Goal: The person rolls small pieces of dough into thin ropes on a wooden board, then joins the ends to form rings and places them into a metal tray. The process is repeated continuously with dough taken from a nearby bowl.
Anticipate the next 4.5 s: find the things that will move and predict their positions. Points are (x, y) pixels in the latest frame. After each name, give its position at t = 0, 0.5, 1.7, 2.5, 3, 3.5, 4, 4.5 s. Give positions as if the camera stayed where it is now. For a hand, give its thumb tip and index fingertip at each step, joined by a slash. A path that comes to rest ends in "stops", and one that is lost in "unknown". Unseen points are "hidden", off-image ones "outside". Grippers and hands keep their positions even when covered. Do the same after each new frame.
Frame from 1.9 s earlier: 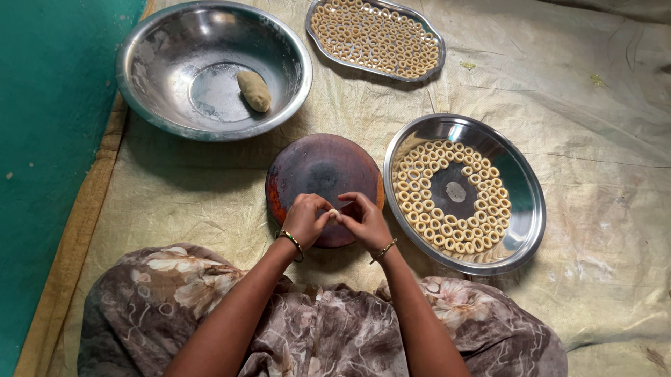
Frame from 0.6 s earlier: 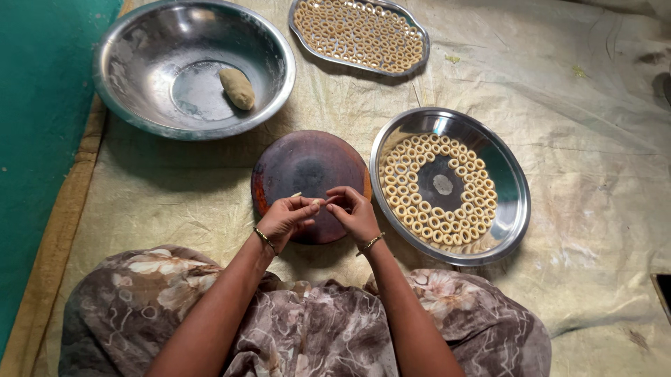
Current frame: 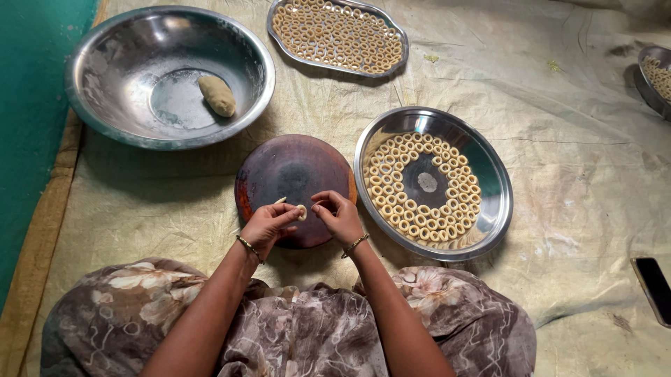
left hand: (298, 210)/(301, 211) (297, 211)/(299, 213) (288, 196)/(304, 204) (302, 210)/(304, 213) (297, 210)/(300, 216) (294, 206)/(296, 212) (285, 199)/(294, 207) (292, 205)/(296, 212)
right hand: (316, 207)/(314, 200) (315, 208)/(314, 201) (309, 205)/(311, 202) (306, 212)/(304, 208) (304, 215)/(301, 210) (302, 215)/(301, 204) stops

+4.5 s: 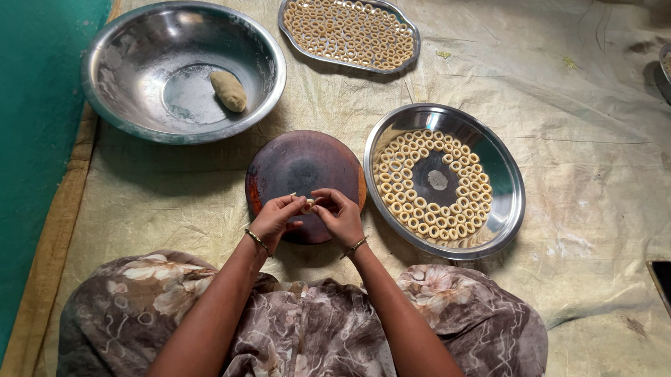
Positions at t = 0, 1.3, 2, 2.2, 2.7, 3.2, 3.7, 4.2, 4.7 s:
small dough ring: (309, 203) (309, 200) (310, 202) (309, 199) (309, 202) (314, 203) (312, 206) (394, 162) (433, 163)
left hand: (303, 198)/(306, 206) (302, 195)/(309, 201) (299, 193)/(310, 202) (313, 197)/(315, 203) (304, 193)/(311, 202) (311, 199)/(307, 195) (309, 204)/(310, 207) (325, 218)/(324, 213) (316, 215)/(315, 212)
right hand: (316, 207)/(313, 194) (322, 199)/(319, 193) (317, 205)/(317, 198) (315, 206)/(315, 194) (314, 205)/(313, 201) (318, 203)/(317, 198) (318, 206)/(317, 202) (396, 159)/(398, 156) (435, 160)/(439, 159)

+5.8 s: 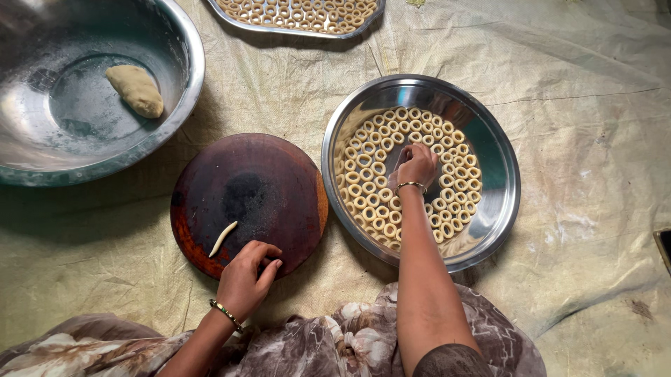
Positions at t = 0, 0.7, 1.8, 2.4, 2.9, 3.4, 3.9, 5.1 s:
right hand: (413, 160)/(405, 153) (410, 160)/(405, 152) (416, 214)/(406, 195) (419, 211)/(407, 196) (433, 200)/(415, 189) (450, 196)/(438, 189) (453, 198)/(436, 188) (452, 193)/(438, 182)

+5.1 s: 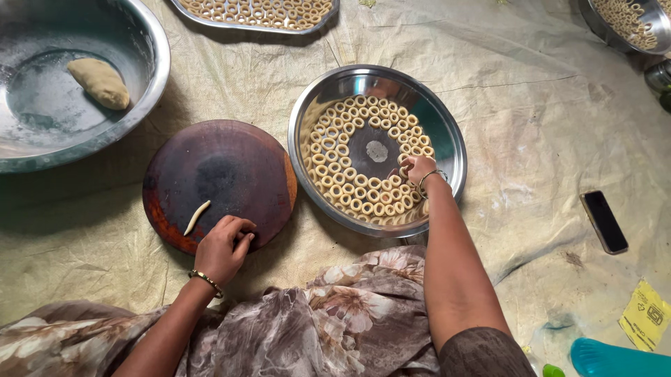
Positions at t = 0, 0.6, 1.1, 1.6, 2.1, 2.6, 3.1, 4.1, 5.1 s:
right hand: (414, 174)/(402, 165) (418, 165)/(411, 154) (415, 169)/(406, 155) (415, 169)/(403, 156) (419, 162)/(409, 144) (416, 163)/(408, 147) (420, 155)/(414, 142) (415, 158)/(408, 135) (419, 145)/(408, 124)

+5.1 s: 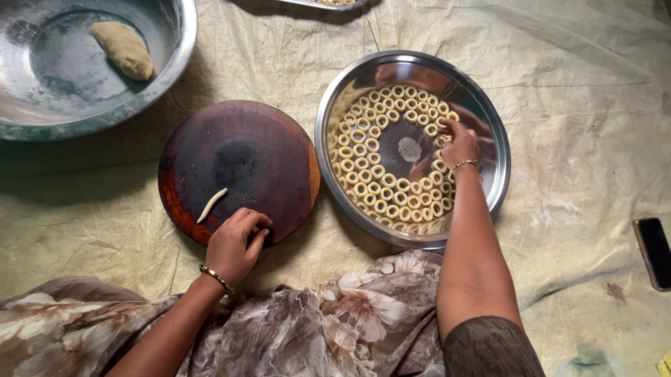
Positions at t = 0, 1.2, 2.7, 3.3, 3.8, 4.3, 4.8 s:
thin dough rope: (212, 204) (212, 204) (212, 204) (212, 204) (212, 204) (221, 197) (232, 231)
left hand: (264, 231)/(268, 228) (263, 233)/(267, 230) (263, 235)/(267, 231) (263, 235)/(267, 231) (257, 231)/(264, 228) (235, 196)/(220, 195) (221, 213)/(243, 208)
right hand: (452, 145)/(444, 121) (440, 139)/(431, 109) (427, 138)/(415, 106) (437, 133)/(427, 103) (430, 127)/(425, 114) (352, 122)/(338, 112) (277, 172)/(281, 151)

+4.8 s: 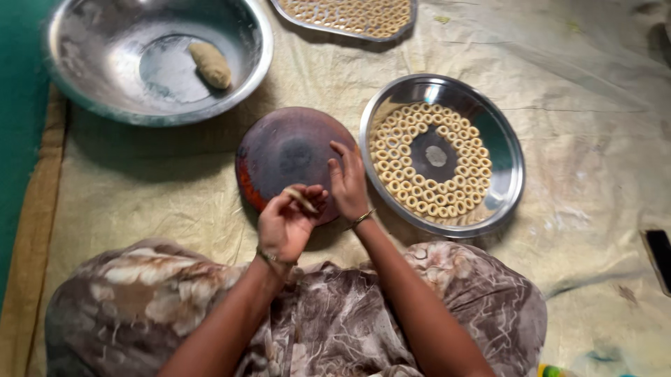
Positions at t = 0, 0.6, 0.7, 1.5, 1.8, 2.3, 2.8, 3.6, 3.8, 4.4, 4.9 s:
thin dough rope: (301, 200) hidden hidden hidden (327, 211) (296, 193) (306, 189) (307, 194) (304, 195) (310, 182) (305, 208)
small scrap of dough: hidden hidden hidden hidden hidden (320, 228) (335, 204) (354, 174) (358, 168) (382, 158) (376, 161)
left hand: (286, 189)/(304, 186) (284, 190)/(335, 184) (279, 190)/(326, 177) (262, 191)/(314, 173) (295, 186)/(324, 189) (287, 185)/(281, 181) (296, 191)/(302, 183) (285, 185)/(272, 162) (336, 226)/(316, 189) (338, 190)/(318, 155) (332, 258)/(312, 217)
right hand: (331, 160)/(332, 144) (303, 194)/(311, 156) (296, 183)/(328, 169) (274, 206)/(281, 166) (343, 168)/(341, 152) (302, 208)/(302, 192) (318, 183)/(315, 174) (336, 185)/(340, 167) (348, 172)/(355, 158) (370, 160)/(383, 149) (364, 162)/(376, 151)

